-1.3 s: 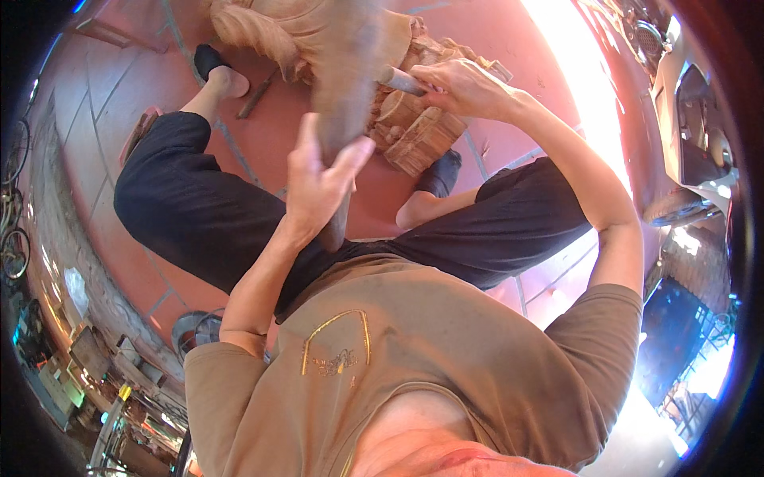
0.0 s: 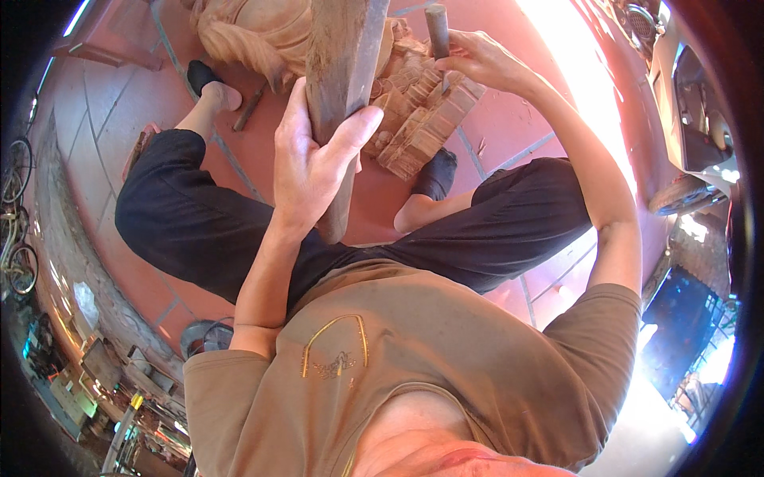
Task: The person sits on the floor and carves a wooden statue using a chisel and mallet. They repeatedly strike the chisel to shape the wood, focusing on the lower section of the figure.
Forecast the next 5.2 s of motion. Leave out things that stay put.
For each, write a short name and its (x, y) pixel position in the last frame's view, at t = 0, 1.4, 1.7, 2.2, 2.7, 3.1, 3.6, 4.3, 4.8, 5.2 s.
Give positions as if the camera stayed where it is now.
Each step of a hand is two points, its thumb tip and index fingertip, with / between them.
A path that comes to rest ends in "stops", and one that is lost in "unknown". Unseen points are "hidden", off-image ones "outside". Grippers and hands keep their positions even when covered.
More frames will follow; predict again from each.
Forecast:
long wooden mallet: (341, 89) (356, 97) (355, 95) (354, 103) (372, 137) stops
wooden-handled chisel: (441, 50) (428, 60) (424, 68) (418, 75) (423, 72) (416, 76) (415, 76) (415, 74) (417, 74) (415, 81)
left hand: (378, 110)/(357, 98) (389, 119)/(361, 102) (378, 117)/(355, 108) (382, 124)/(367, 113) (392, 143)/(380, 142) stops
right hand: (436, 64)/(432, 51) (428, 78)/(431, 61) (427, 83)/(420, 63) (424, 93)/(431, 77) (428, 94)/(446, 79) (422, 95)/(435, 79) (423, 94)/(432, 79) (424, 91)/(434, 77) (421, 95)/(437, 79) (425, 99)/(425, 82)

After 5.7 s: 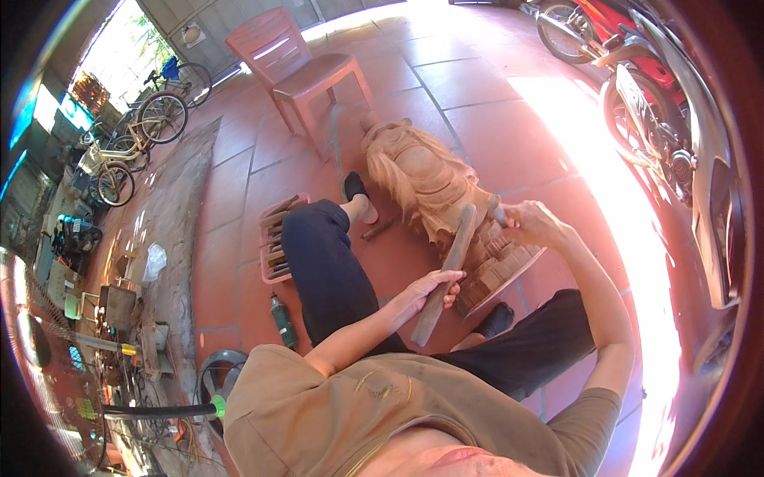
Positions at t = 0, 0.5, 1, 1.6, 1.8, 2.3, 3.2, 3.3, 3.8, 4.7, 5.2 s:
long wooden mallet: (449, 272) (447, 279) (449, 279) (451, 278) (452, 276) (454, 266) (460, 247) (460, 248) (456, 261) stops
wooden-handled chisel: (503, 219) (507, 198) (500, 189) (477, 185) (476, 186) (474, 195) (484, 194) (484, 195) (480, 198) (473, 196) (473, 196)
left hand: (457, 274)/(460, 277) (459, 278)/(460, 281) (463, 279)/(458, 283) (464, 284)/(458, 286) (465, 287)/(458, 285) (467, 277)/(461, 274) (473, 256)/(465, 254) (472, 256)/(464, 255) (467, 269)/(461, 267) stops
right hand: (505, 233)/(507, 221) (512, 209)/(518, 203) (508, 197)/(510, 193) (489, 192)/(489, 187) (491, 192)/(488, 188) (485, 200)/(484, 196) (491, 200)/(488, 194) (491, 201)/(488, 194) (491, 202)/(488, 197) (484, 203)/(484, 199) (485, 204)/(482, 199)

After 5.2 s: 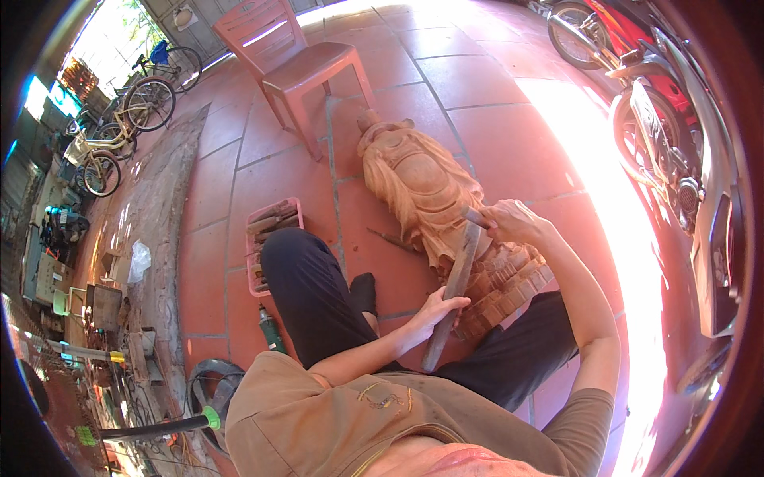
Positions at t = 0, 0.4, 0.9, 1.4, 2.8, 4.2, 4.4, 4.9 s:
long wooden mallet: (455, 292) (455, 291) (452, 290) (451, 291) (458, 268) (452, 248) (458, 249) (453, 242)
wooden-handled chisel: (482, 221) (483, 220) (497, 218) (506, 247) (513, 268) stops
left hand: (468, 299)/(460, 296) (467, 299)/(460, 296) (464, 300)/(456, 297) (463, 299)/(456, 298) (466, 295)/(457, 276) (465, 275)/(458, 241) (468, 279)/(461, 248) (468, 268)/(456, 238)
right hand: (494, 231)/(492, 224) (496, 231)/(492, 223) (500, 235)/(501, 223) (500, 261)/(505, 250) (507, 282)/(504, 272) stops

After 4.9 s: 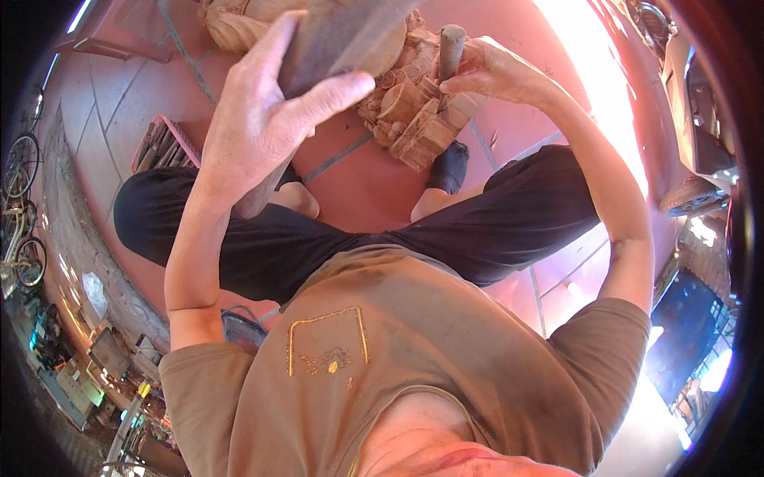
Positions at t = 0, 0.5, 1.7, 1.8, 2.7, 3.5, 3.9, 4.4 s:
long wooden mallet: (328, 54) (337, 62) (366, 91) (369, 84) (334, 68) (338, 77) (345, 94) (322, 82)
wooden-handled chisel: (449, 66) (440, 72) (441, 86) (441, 83) (444, 70) (431, 84) (425, 89) (433, 68)
left hand: (370, 86)/(334, 47) (379, 99)/(336, 58) (372, 123)/(339, 84) (372, 129)/(339, 91) (378, 92)/(334, 67) (376, 110)/(343, 66) (368, 134)/(335, 92) (350, 102)/(325, 67)
right hand: (447, 88)/(439, 76) (438, 98)/(435, 85) (440, 96)/(444, 88) (440, 96)/(444, 89) (439, 92)/(441, 84) (428, 110)/(445, 96) (426, 112)/(434, 96) (429, 90)/(429, 80)

